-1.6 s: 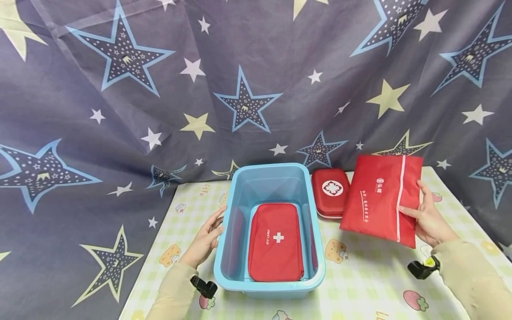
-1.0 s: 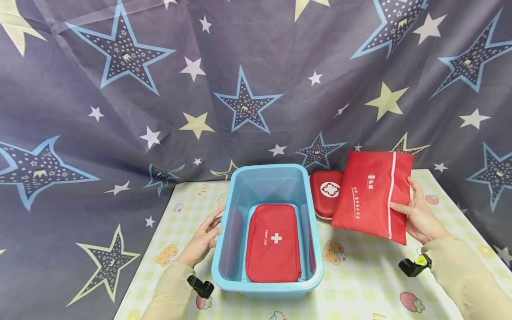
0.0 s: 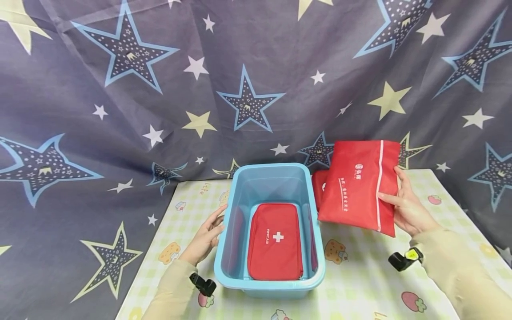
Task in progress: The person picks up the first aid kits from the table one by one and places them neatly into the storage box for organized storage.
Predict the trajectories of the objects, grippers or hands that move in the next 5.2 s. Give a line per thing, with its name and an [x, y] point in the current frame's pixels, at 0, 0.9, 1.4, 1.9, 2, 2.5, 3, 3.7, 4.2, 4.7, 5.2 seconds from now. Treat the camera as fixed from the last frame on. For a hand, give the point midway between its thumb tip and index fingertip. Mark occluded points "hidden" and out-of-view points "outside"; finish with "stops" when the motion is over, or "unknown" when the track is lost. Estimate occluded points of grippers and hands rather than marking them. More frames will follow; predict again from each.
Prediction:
flat red first aid pouch with white stripe: [361, 186] [333, 181] [310, 178] [286, 183] [283, 184] [269, 196] [267, 203] [269, 219] [270, 225] [269, 229] [270, 231]
right hand: [376, 179] [347, 172] [325, 168] [303, 171] [299, 173] [286, 182] [279, 189] [277, 200] [278, 204] [276, 208] [275, 211]

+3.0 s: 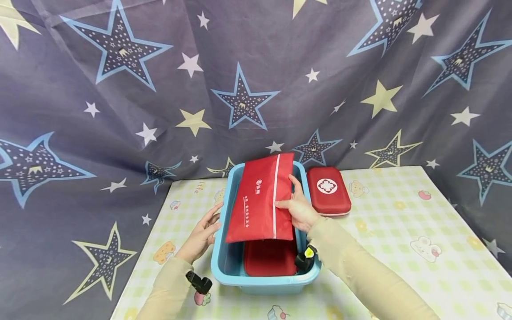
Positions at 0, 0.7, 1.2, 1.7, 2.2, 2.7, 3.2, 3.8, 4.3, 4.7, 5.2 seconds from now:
flat red first aid pouch with white stripe: [262, 201] [264, 217] [266, 222] [265, 226] [266, 228] stops
right hand: [275, 187] [272, 197] [273, 201] [272, 206] [271, 208] [271, 213] [277, 211] [277, 211] [276, 210] [277, 208] [281, 208]

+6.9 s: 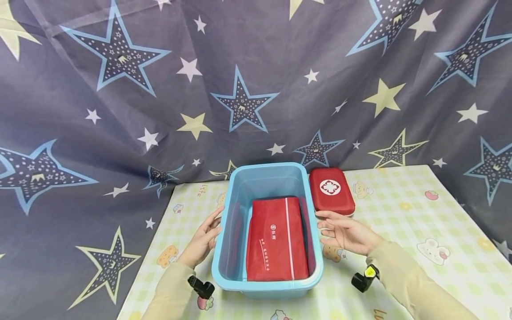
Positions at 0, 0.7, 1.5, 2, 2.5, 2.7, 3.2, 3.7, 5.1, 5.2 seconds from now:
right hand: [315, 216] [321, 217] [336, 211] [349, 195] [350, 189] [348, 190] [343, 196] [347, 195] [340, 197] [339, 196]

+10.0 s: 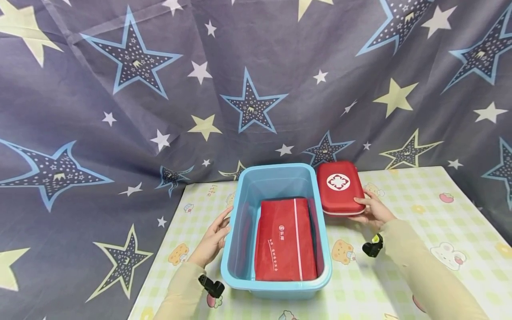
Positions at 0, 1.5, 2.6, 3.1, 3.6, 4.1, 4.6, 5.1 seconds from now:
red hard-shell first aid case with round white logo: [340, 187] [347, 185] [347, 177] [345, 174] [341, 172] [329, 171] [316, 172] [302, 173]
right hand: [349, 192] [360, 190] [361, 182] [361, 180] [356, 178] [345, 178] [332, 177] [317, 179]

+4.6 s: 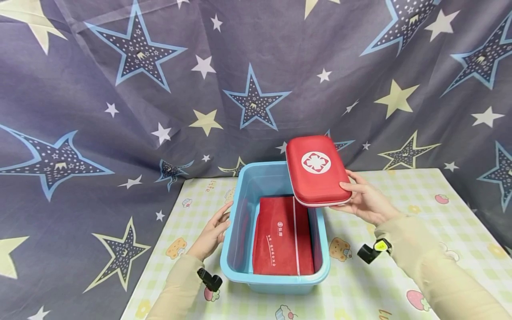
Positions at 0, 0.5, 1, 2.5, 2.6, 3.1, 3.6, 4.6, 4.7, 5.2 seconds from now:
red hard-shell first aid case with round white logo: [318, 170] [303, 170] [291, 171] [266, 191] [266, 193] [270, 201] [273, 206] [275, 211] stops
right hand: [333, 175] [318, 177] [305, 177] [280, 192] [279, 194] [280, 199] [279, 203] [282, 209] stops

